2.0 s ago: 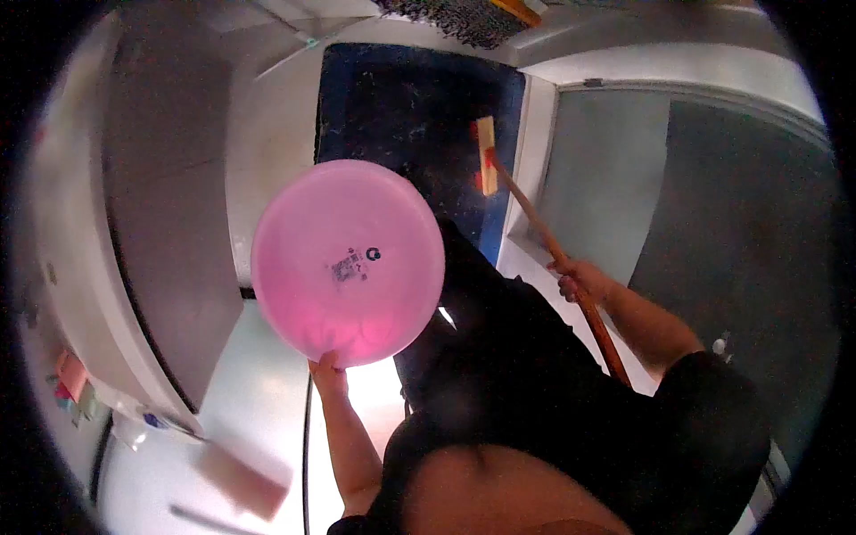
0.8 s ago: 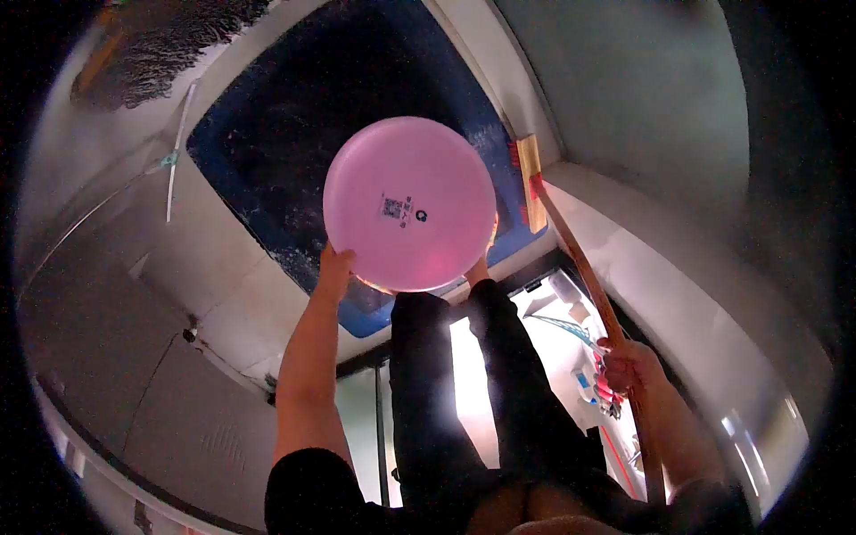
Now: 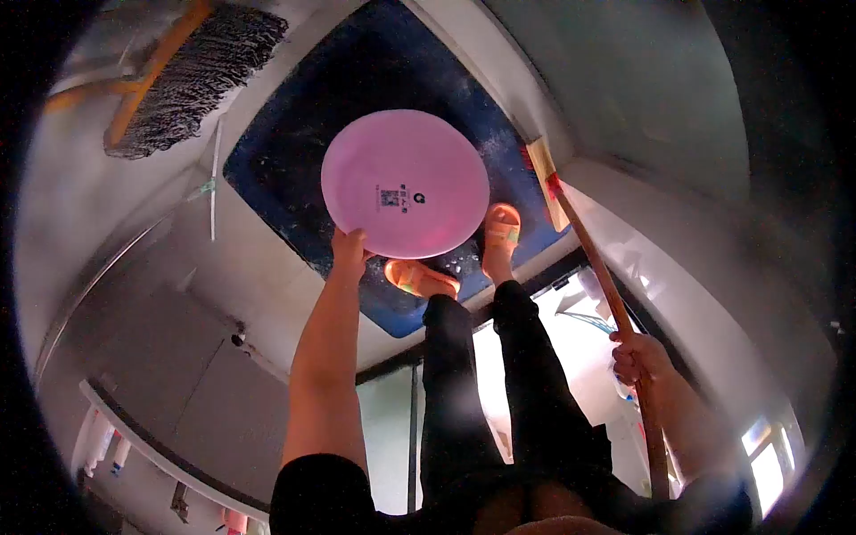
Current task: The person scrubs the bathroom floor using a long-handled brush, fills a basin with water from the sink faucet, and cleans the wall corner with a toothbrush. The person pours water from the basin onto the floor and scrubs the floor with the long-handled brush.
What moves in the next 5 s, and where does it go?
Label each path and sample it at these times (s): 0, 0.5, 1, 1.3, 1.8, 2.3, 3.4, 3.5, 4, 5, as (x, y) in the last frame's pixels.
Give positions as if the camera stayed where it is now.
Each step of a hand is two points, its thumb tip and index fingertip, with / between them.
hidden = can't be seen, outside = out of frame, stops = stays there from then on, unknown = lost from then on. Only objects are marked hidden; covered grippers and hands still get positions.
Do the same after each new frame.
pink plastic basin: (405, 185) (377, 147) (341, 102) (364, 129) (454, 229) (359, 192) (352, 385) (348, 387) (362, 385) (339, 348)
long-handled wooden scrub brush: (622, 321) (624, 311) (622, 305) (623, 302) (622, 307) (615, 301) (334, 341) (323, 351) (279, 358) (522, 291)
left hand: (365, 233)/(354, 215) (341, 196)/(339, 184) (321, 150)/(322, 149) (347, 208)/(342, 201) (435, 299)/(426, 285) (336, 247)/(340, 242) (367, 435)/(368, 431) (368, 438)/(368, 435) (395, 440)/(390, 436) (346, 422)/(340, 412)
right hand: (620, 346)/(614, 340) (628, 345)/(623, 339) (628, 346)/(624, 338) (629, 341)/(619, 340) (628, 345)/(622, 339) (630, 340)/(620, 338) (381, 390)/(381, 367) (348, 384)/(352, 367) (257, 358)/(269, 355) (575, 389)/(574, 384)

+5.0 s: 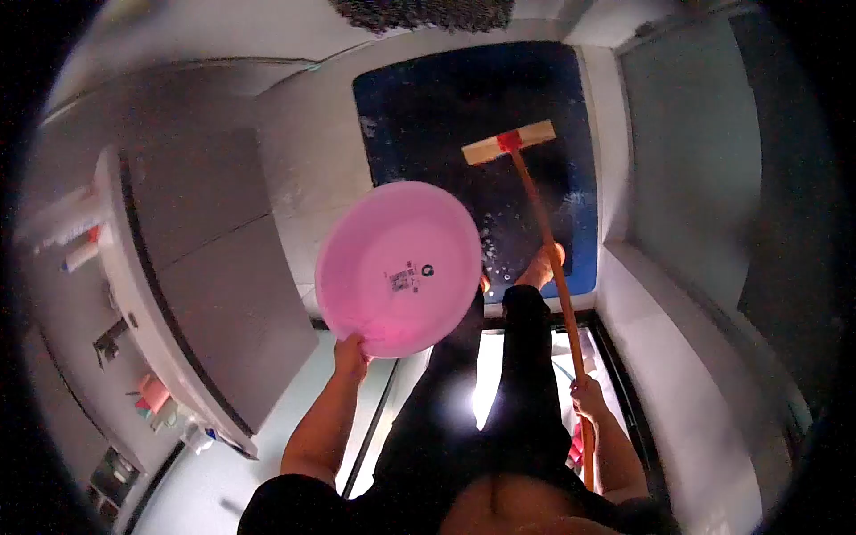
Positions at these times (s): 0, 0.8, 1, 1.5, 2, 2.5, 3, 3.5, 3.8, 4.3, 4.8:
pink plastic basin: (399, 270) (426, 261) (409, 259) (381, 290) (373, 303) (358, 321) (346, 333) (364, 338) (360, 332) (367, 325) (350, 331)
long-handled wooden scrub brush: (564, 297) (565, 257) (571, 245) (546, 270) (534, 290) (475, 260) (481, 299) (487, 309) (499, 314) (513, 323) (478, 311)
left hand: (364, 340)/(361, 328) (393, 336)/(391, 333) (384, 335)/(382, 333) (368, 365)/(366, 362) (363, 380)/(361, 373) (355, 391)/(355, 385) (346, 402)/(345, 396) (372, 411)/(370, 406) (370, 403)/(366, 400) (365, 390)/(363, 383) (355, 401)/(356, 397)
right hand: (571, 391)/(572, 388) (564, 310)/(567, 303) (572, 289)/(575, 274) (569, 341)/(575, 348) (565, 377)/(569, 369) (494, 310)/(505, 306) (542, 365)/(561, 369) (527, 364)/(548, 371) (537, 366)/(555, 372) (549, 380)/(567, 386) (525, 367)/(540, 371)

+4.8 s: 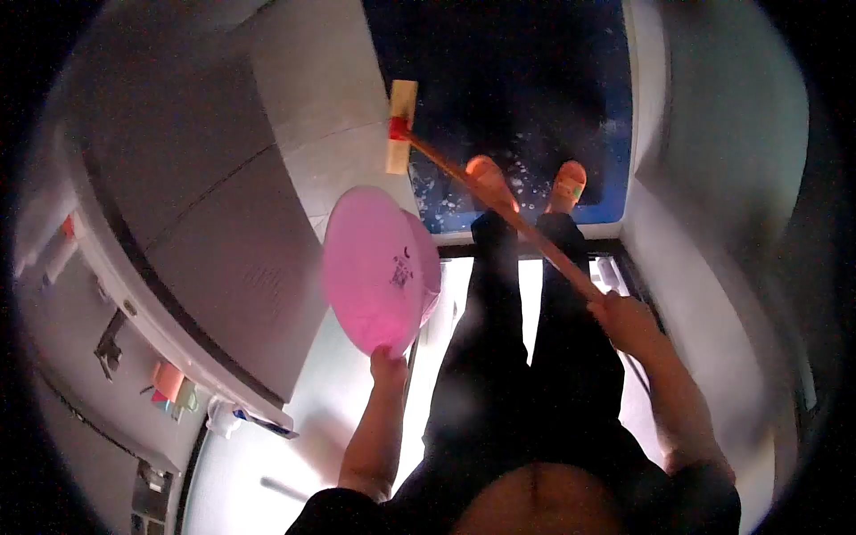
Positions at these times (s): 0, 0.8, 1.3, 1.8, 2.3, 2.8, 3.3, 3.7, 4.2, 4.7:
pink plastic basin: (380, 272) (349, 249) (355, 268) (384, 323) (498, 314) (533, 334) (585, 327) (646, 244) (623, 108) (501, 253)
long-handled wooden scrub brush: (542, 243) (437, 155) (480, 54) (451, 75) (513, 81) (444, 134) (387, 183) (364, 216) (311, 296) (260, 296)
left hand: (393, 350)/(394, 345) (374, 331)/(374, 323) (428, 360)/(426, 355) (495, 388)/(496, 376) (584, 361)/(582, 358) (619, 358)/(617, 354) (669, 323)/(666, 315) (708, 214)/(702, 203) (654, 50)/(650, 49) (527, 227)/(534, 219)
right hand: (597, 307)/(607, 310) (444, 168)/(454, 159) (530, 47)/(548, 51) (509, 47)/(559, 42) (578, 35)/(600, 29) (476, 93)/(498, 61) (403, 196)/(391, 171) (407, 227)/(404, 218) (293, 299)/(292, 300) (261, 293)/(259, 290)

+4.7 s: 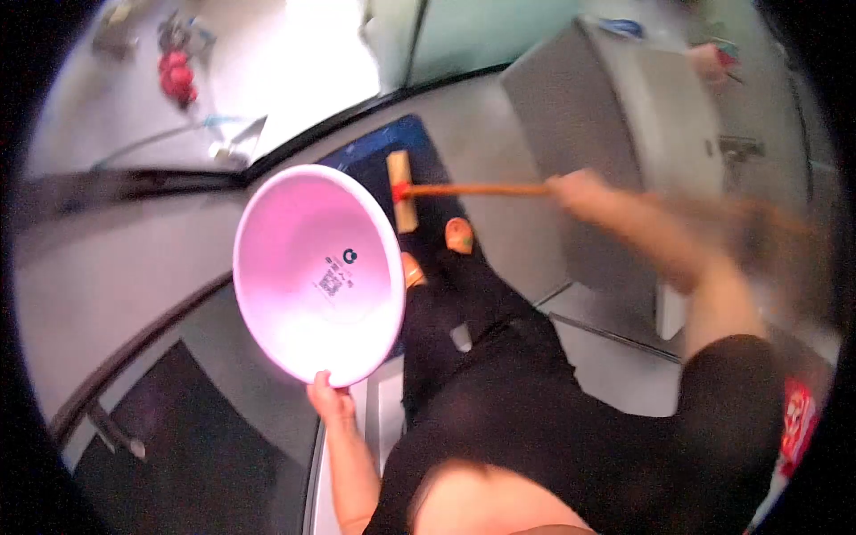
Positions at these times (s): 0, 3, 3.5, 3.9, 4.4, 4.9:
pink plastic basin: (320, 276) (720, 134) (645, 123) stops
long-handled wooden scrub brush: (562, 190) (593, 253) (477, 265) (361, 258) (388, 222) (384, 199)
left hand: (328, 372)/(323, 359) (730, 49)/(717, 44) (488, 249)/(495, 258) (356, 245)/(368, 243) (375, 213)/(387, 211) (371, 189)/(371, 195)
right hand: (557, 202)/(561, 194) (579, 243)/(574, 236) (609, 335)/(597, 306) (483, 246)/(465, 228) (585, 187)/(588, 175) (576, 183)/(587, 175)

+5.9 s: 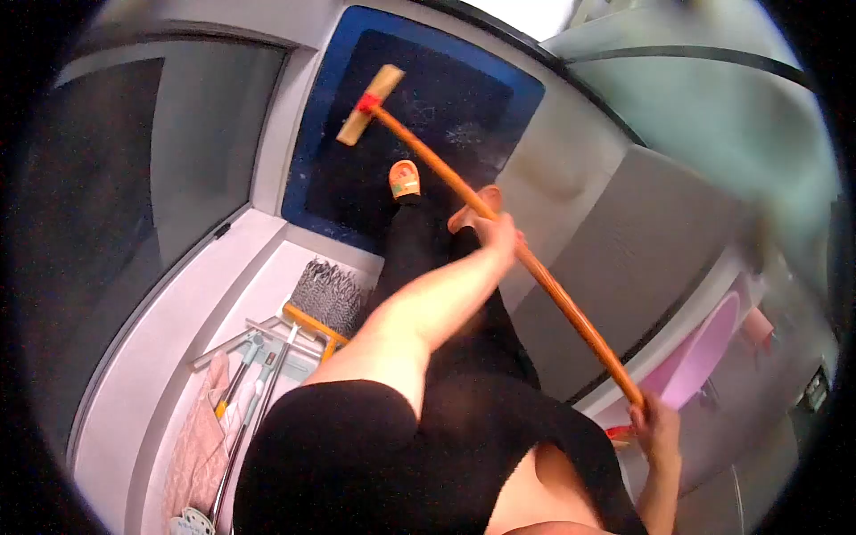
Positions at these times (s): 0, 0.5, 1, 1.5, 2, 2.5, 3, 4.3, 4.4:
long-handled wooden scrub brush: (506, 238) (414, 270) (486, 298) (637, 367) (584, 300) (674, 337) (646, 176) (682, 287) (692, 333)
left hand: (505, 214)/(494, 217) (355, 212)/(357, 219) (402, 207)/(411, 215) (614, 303)/(610, 303) (500, 200)/(501, 205) (641, 260)/(638, 261) (548, 105)/(549, 109) (624, 246)/(617, 243) (644, 253)/(639, 257)
right hand: (633, 413)/(641, 399) (641, 421)/(655, 395) (693, 465)/(669, 454) outside (716, 459)/(706, 455) (715, 525)/(713, 518) (781, 413)/(769, 414) (731, 503)/(722, 505) (709, 534)/(702, 534)

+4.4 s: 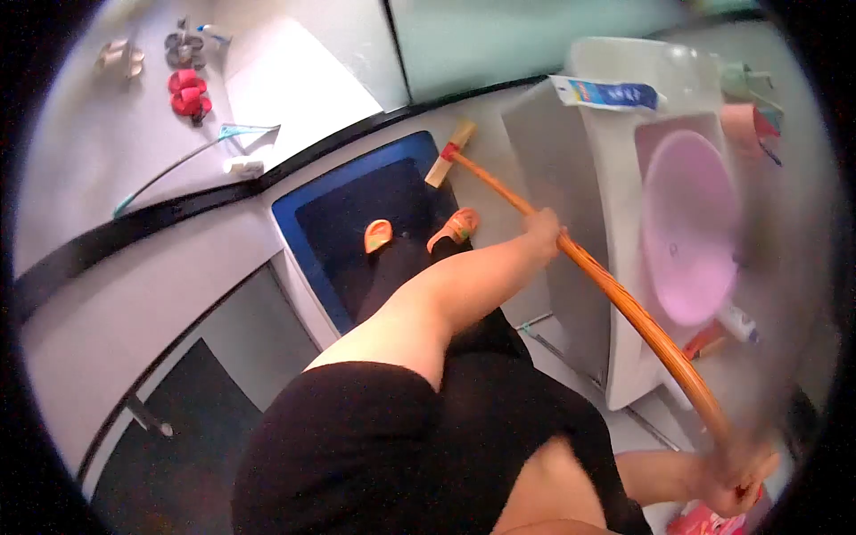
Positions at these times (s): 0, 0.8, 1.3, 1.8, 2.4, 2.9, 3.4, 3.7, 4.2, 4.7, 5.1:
long-handled wooden scrub brush: (588, 266) (399, 389) (295, 302) (413, 404) (409, 419) (511, 290) (457, 407) (479, 415) (538, 429) (501, 428) (526, 419)
left hand: (543, 213)/(545, 216) (438, 269)/(442, 262) unknown

